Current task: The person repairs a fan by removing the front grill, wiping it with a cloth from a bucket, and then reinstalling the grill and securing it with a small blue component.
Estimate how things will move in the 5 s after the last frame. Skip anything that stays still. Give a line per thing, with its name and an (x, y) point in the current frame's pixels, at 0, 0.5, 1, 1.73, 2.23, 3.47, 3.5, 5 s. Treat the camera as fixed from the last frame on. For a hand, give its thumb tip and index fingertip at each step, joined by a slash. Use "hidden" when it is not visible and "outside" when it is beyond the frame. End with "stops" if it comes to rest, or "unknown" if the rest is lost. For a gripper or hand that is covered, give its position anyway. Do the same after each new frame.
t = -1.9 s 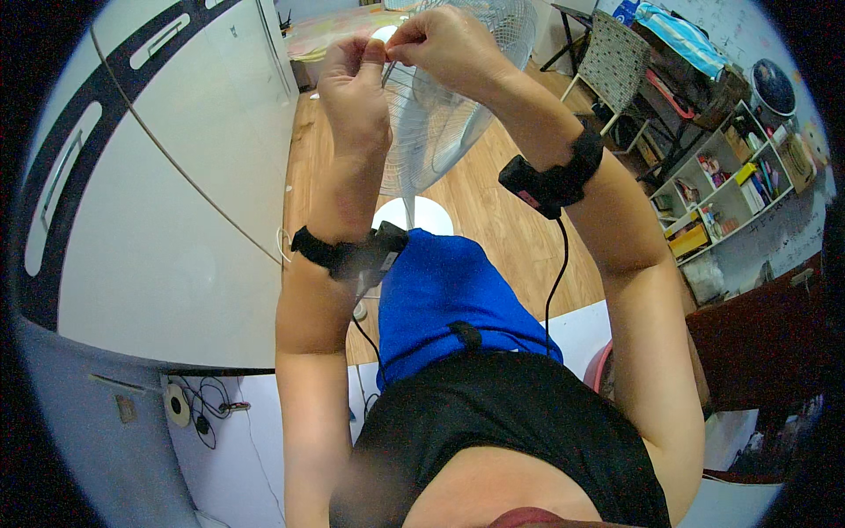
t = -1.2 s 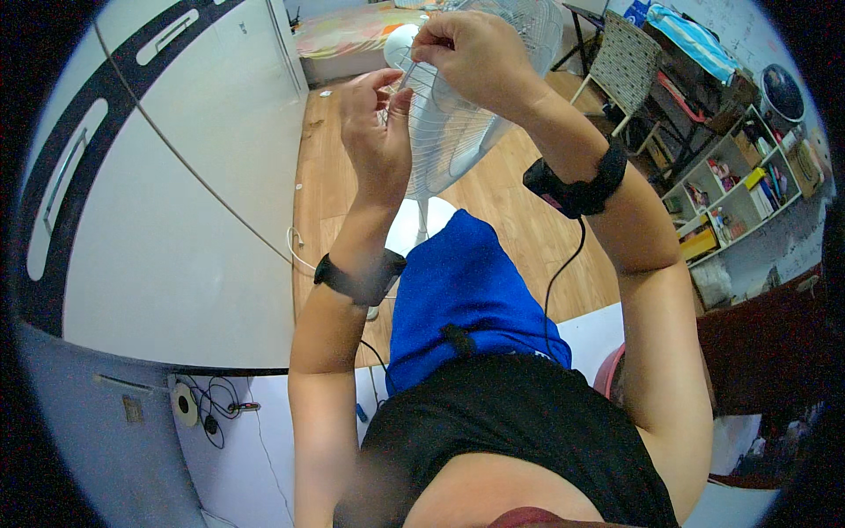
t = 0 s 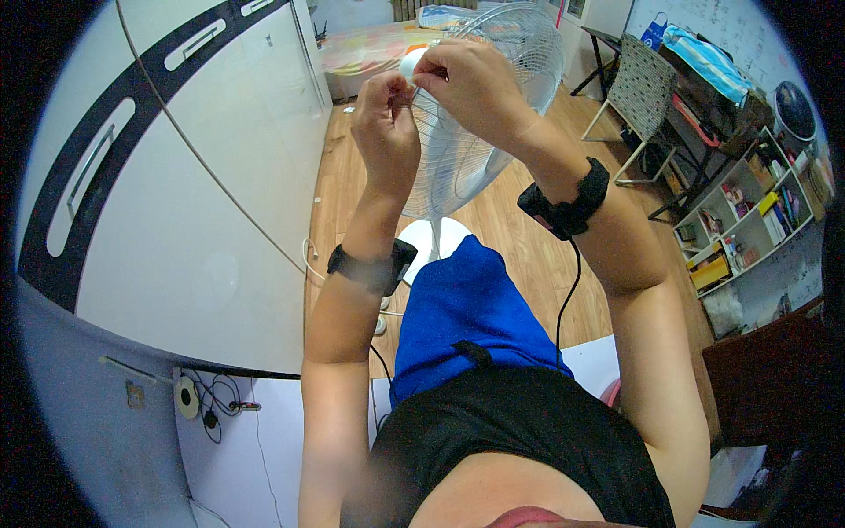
left hand: (405, 92)/(407, 84) (407, 86)/(410, 84) (401, 89)/(397, 90) (418, 93)/(403, 95) (402, 96)/(379, 91) (387, 88)/(389, 90) (385, 89)/(387, 91) (392, 89)/(392, 95)
right hand: (421, 75)/(427, 73) (417, 81)/(421, 76) (415, 81)/(417, 79) (416, 82)/(418, 79) (413, 81)/(417, 80) (438, 68)/(436, 72) (440, 69)/(437, 73) (411, 81)/(415, 89)

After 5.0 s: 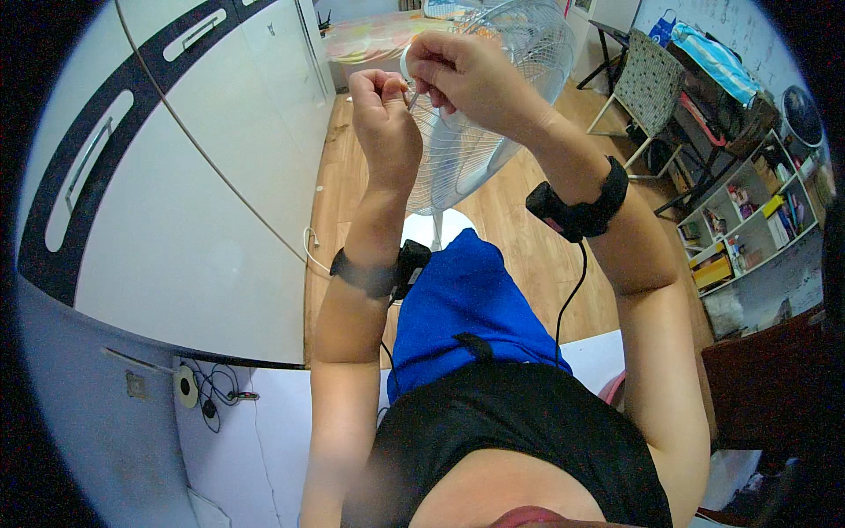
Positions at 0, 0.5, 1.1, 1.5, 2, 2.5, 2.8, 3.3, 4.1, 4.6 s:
left hand: (394, 76)/(393, 82) (416, 73)/(399, 85) (406, 78)/(405, 81) (409, 75)/(404, 79) (417, 70)/(414, 76) (412, 75)/(409, 81) (418, 73)/(412, 81) (410, 76)/(407, 81) (387, 67)/(379, 76) (390, 66)/(387, 70)
right hand: (414, 68)/(417, 75) (427, 85)/(424, 79) (435, 90)/(435, 82) (419, 74)/(426, 73) (421, 58)/(422, 60) outside (424, 78)/(415, 55) (418, 76)/(418, 83) (408, 69)/(410, 71) (405, 81)/(410, 84)

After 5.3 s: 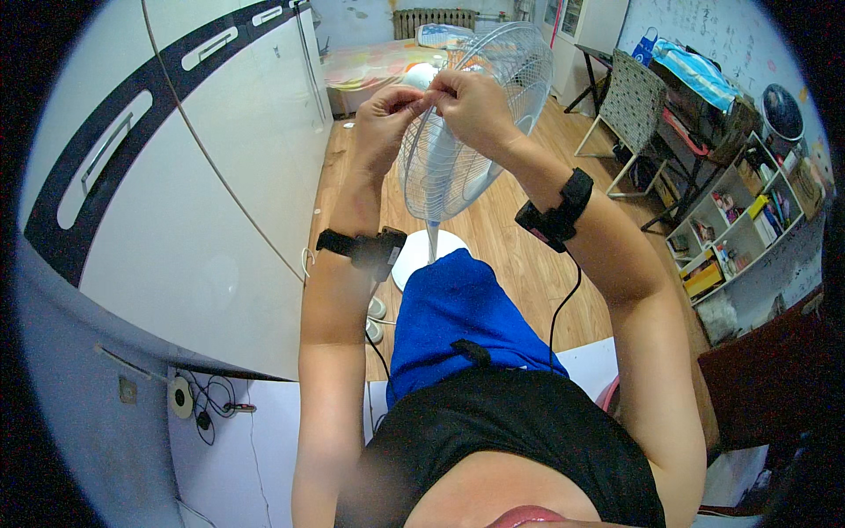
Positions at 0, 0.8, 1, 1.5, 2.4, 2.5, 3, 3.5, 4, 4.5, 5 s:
left hand: (426, 103)/(425, 95) (437, 103)/(434, 99) (436, 106)/(435, 100) (426, 108)/(423, 100) (424, 105)/(426, 102) (423, 103)/(423, 99) (430, 109)/(417, 107) (414, 109)/(413, 111) (408, 111)/(404, 113) (396, 122)/(393, 126) (373, 132)/(373, 133)
right hand: (432, 95)/(433, 96) (437, 93)/(441, 93) (437, 91)/(445, 97) (435, 88)/(441, 91) (432, 96)/(433, 96) (430, 94)/(431, 93) (427, 94)/(428, 95) (432, 86)/(436, 91) (443, 81)/(441, 87) (424, 101)/(422, 107) (482, 128)/(484, 123)

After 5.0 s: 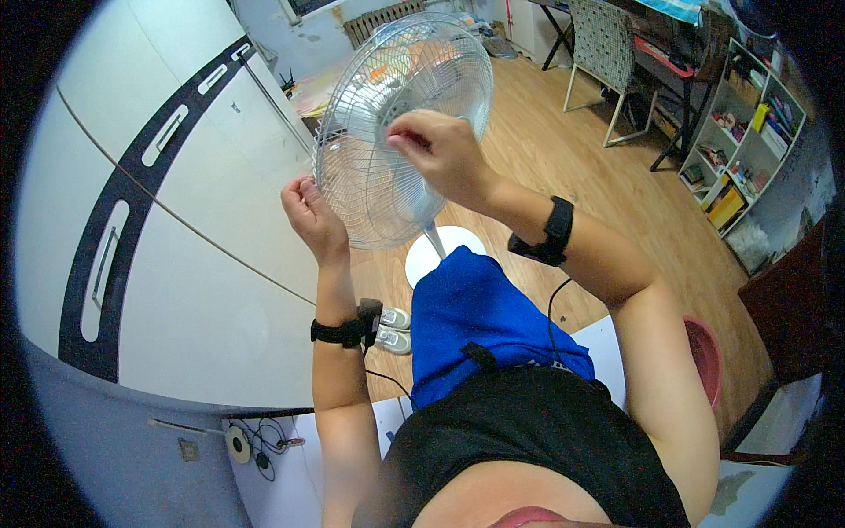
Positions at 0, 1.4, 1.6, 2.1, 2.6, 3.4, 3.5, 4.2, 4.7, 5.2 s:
white wire fan grill: (405, 132) (389, 143) (387, 146) (379, 147) (380, 141) (402, 150) (405, 151) (385, 155) (367, 142) (366, 142)
left hand: (304, 181)/(308, 179) (379, 247)/(364, 235) (371, 251)/(360, 239) (350, 252)/(343, 243) (327, 237)/(327, 233) (328, 236)/(330, 230) (327, 232)/(329, 229) (327, 237)/(326, 235) (322, 248)/(320, 243) (320, 249)/(318, 246)
right hand: (392, 144)/(395, 136) (484, 122)/(469, 128) (482, 123)/(469, 127) (478, 136)/(473, 128) (480, 147)/(490, 151) (511, 150)/(492, 149) (507, 161)/(484, 159) (494, 161)/(491, 150) (499, 128)/(492, 112) (486, 78)/(478, 71)

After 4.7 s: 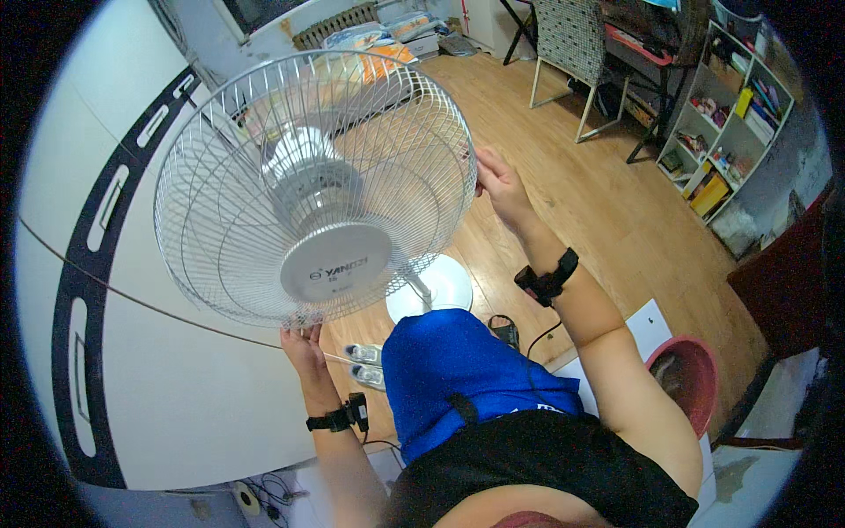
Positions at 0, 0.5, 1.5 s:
right hand: (474, 170)/(464, 149) (455, 117)/(444, 107) (455, 111)/(443, 101)

